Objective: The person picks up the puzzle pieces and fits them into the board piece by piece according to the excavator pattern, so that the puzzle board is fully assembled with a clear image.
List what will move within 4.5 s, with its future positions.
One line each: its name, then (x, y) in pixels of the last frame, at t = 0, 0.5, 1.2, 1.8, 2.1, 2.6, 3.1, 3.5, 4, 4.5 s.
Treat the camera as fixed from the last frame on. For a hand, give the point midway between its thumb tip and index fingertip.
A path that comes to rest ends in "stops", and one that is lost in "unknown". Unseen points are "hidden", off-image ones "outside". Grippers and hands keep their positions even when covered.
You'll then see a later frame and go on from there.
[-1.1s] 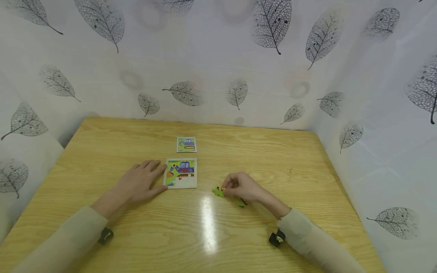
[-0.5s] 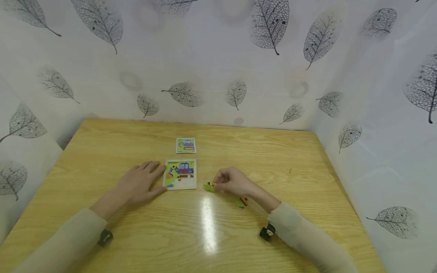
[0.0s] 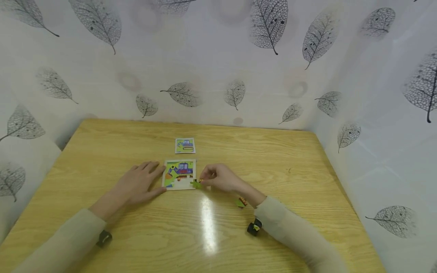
green puzzle piece with black and orange detail: (197, 184) (182, 180) stops
right hand: (201, 183) (188, 180) (181, 181) (180, 182) (180, 182) (180, 184) (181, 184) (188, 184) (214, 186) (236, 195)

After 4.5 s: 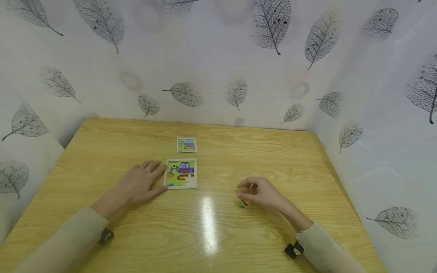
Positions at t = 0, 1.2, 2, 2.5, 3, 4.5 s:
green puzzle piece with orange track stripe: (242, 202) (237, 200) (236, 202) (235, 202) (231, 199) (194, 179)
right hand: (237, 194) (236, 202) (238, 206) (237, 204) (234, 200) (197, 180)

